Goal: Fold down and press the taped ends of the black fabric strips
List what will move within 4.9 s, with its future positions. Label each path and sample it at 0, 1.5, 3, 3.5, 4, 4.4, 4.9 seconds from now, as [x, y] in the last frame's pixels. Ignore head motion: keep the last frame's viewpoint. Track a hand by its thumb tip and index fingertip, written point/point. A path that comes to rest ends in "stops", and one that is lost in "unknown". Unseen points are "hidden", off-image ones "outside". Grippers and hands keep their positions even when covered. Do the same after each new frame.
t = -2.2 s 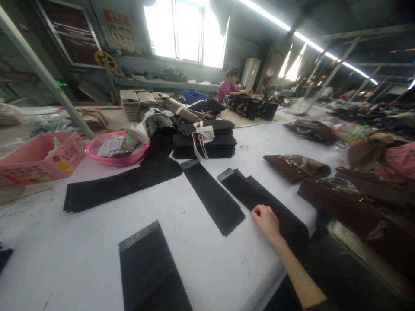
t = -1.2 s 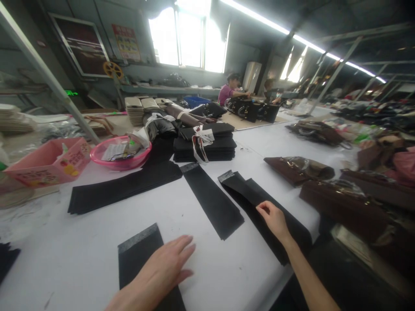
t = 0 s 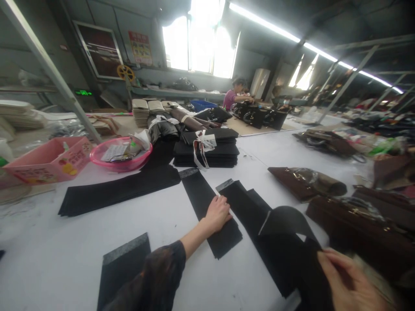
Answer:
black fabric strip with taped end: [300, 251] outside outside outside [112, 309] [113, 305] [116, 303]
left hand: [233, 216]/[228, 211] [49, 300]/[77, 260] [93, 283]/[94, 302] [98, 277]/[96, 300] [100, 276]/[96, 299] stops
right hand: [324, 261]/[325, 257] outside [137, 247]/[143, 253] [140, 244]/[146, 249] [141, 242]/[147, 248] [143, 241]/[147, 247] [147, 241]/[149, 245]

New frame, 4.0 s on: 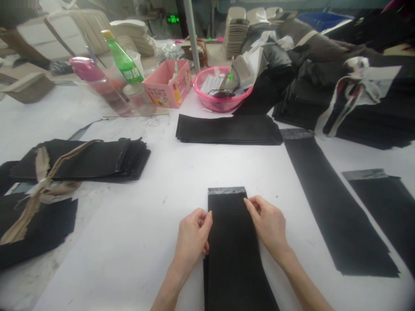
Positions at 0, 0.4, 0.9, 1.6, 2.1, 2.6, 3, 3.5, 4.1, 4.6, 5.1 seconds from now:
black fabric strip with taped end: [235, 257] [235, 254] [234, 253] [234, 251] [235, 252] [234, 254] [234, 255] [236, 258] [237, 271] [237, 280] [237, 277]
left hand: [214, 212]/[211, 228] [215, 212]/[211, 227] [215, 212]/[211, 227] [215, 212]/[211, 227] [214, 212]/[211, 227] [215, 212]/[210, 227] [214, 212]/[211, 227] [215, 212]/[210, 228] [214, 214]/[220, 201] [217, 217]/[228, 207] [217, 204]/[220, 205]
right hand: [247, 200]/[249, 208] [248, 200]/[249, 207] [249, 200]/[250, 205] [248, 200]/[250, 205] [248, 199]/[250, 205] [248, 199]/[249, 204] [248, 199]/[249, 204] [248, 200]/[250, 204] [248, 200]/[253, 201] [235, 196]/[235, 190] [230, 195]/[232, 189]

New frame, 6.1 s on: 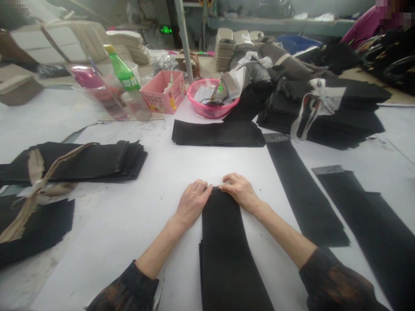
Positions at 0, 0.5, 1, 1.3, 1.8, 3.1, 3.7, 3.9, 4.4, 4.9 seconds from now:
black fabric strip with taped end: [227, 254] [227, 252] [226, 252] [226, 250] [227, 250] [231, 247] stops
left hand: [209, 194]/[212, 187] [209, 194]/[213, 188] [211, 195]/[216, 188] [210, 195]/[216, 187] [211, 195]/[220, 187] [212, 194]/[224, 187] [214, 194]/[228, 186] stops
right hand: [222, 189]/[220, 189] [224, 189]/[219, 188] [225, 190]/[218, 187] [229, 189]/[224, 188] [231, 189]/[224, 185] [234, 187]/[231, 185] [237, 188]/[232, 187] [238, 189]/[232, 187] [240, 188]/[233, 186] [241, 187]/[233, 187]

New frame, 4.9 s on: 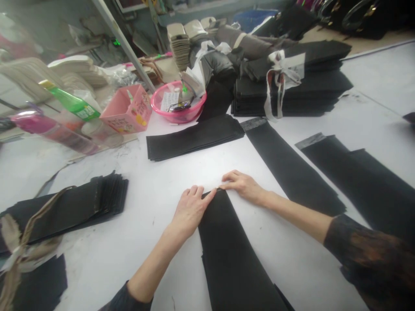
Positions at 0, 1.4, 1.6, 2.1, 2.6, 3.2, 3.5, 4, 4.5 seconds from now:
black fabric strip with taped end: [230, 251] [227, 252] [227, 253] [227, 254] [227, 252] [230, 255] [227, 256] [222, 271] [231, 293]
left hand: [203, 201]/[215, 189] [190, 205]/[195, 200] [190, 205]/[195, 200] [192, 207]/[198, 198] [190, 208]/[195, 199] [186, 212]/[192, 202] [187, 209]/[190, 199] [202, 221]/[210, 219] [189, 251]/[197, 252]
right hand: [228, 186]/[221, 188] [208, 197]/[198, 196] [207, 198]/[198, 196] [207, 198]/[199, 196] [215, 196]/[209, 190] [218, 191]/[217, 185] [213, 197]/[216, 193] [212, 222]/[209, 224] [238, 230]/[235, 243]

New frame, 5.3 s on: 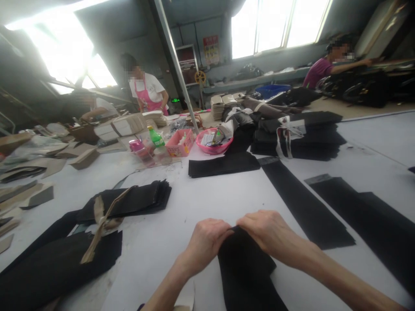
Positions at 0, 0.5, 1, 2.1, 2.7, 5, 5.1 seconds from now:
black fabric strip with taped end: [248, 276] [248, 284] [250, 284] [257, 287] [260, 271] [220, 195] [222, 184]
black fabric strip with taped end: [266, 263] [261, 259] [267, 268] [280, 280] [227, 246] [222, 208] [223, 194]
left hand: [232, 231]/[229, 239] [215, 229]/[208, 242] [219, 233]/[217, 245] [227, 232]/[233, 236] [218, 237]/[217, 247] [180, 176]/[178, 174] [184, 176]/[183, 173]
right hand: [248, 229]/[246, 237] [259, 209]/[251, 206] [233, 215]/[234, 223] [237, 220]/[237, 225] [248, 217]/[246, 221] [272, 192]/[271, 192] [268, 174]/[267, 173]

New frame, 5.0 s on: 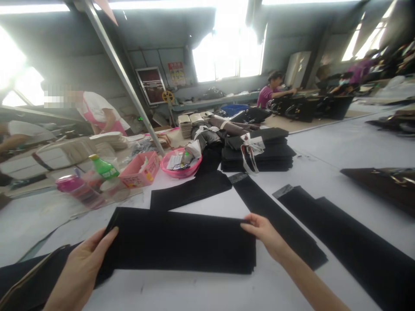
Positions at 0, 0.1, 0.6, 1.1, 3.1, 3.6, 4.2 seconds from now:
black fabric strip with taped end: [185, 240] [188, 222] [186, 193] [187, 191] [184, 194] stops
black fabric strip with taped end: [185, 263] [188, 238] hidden hidden hidden hidden hidden
black fabric strip with taped end: [276, 218] [276, 218] [276, 218] [276, 220] [245, 249] [229, 276] [230, 273]
left hand: [124, 228]/[124, 222] [133, 223]/[133, 218] [153, 197]/[150, 196] [168, 205]/[165, 200] [252, 195]/[250, 186] [214, 213]/[217, 212] [239, 297]/[238, 272]
right hand: [242, 224]/[242, 222] [236, 201]/[236, 198] [221, 180]/[220, 175] [284, 250]/[277, 234] unknown

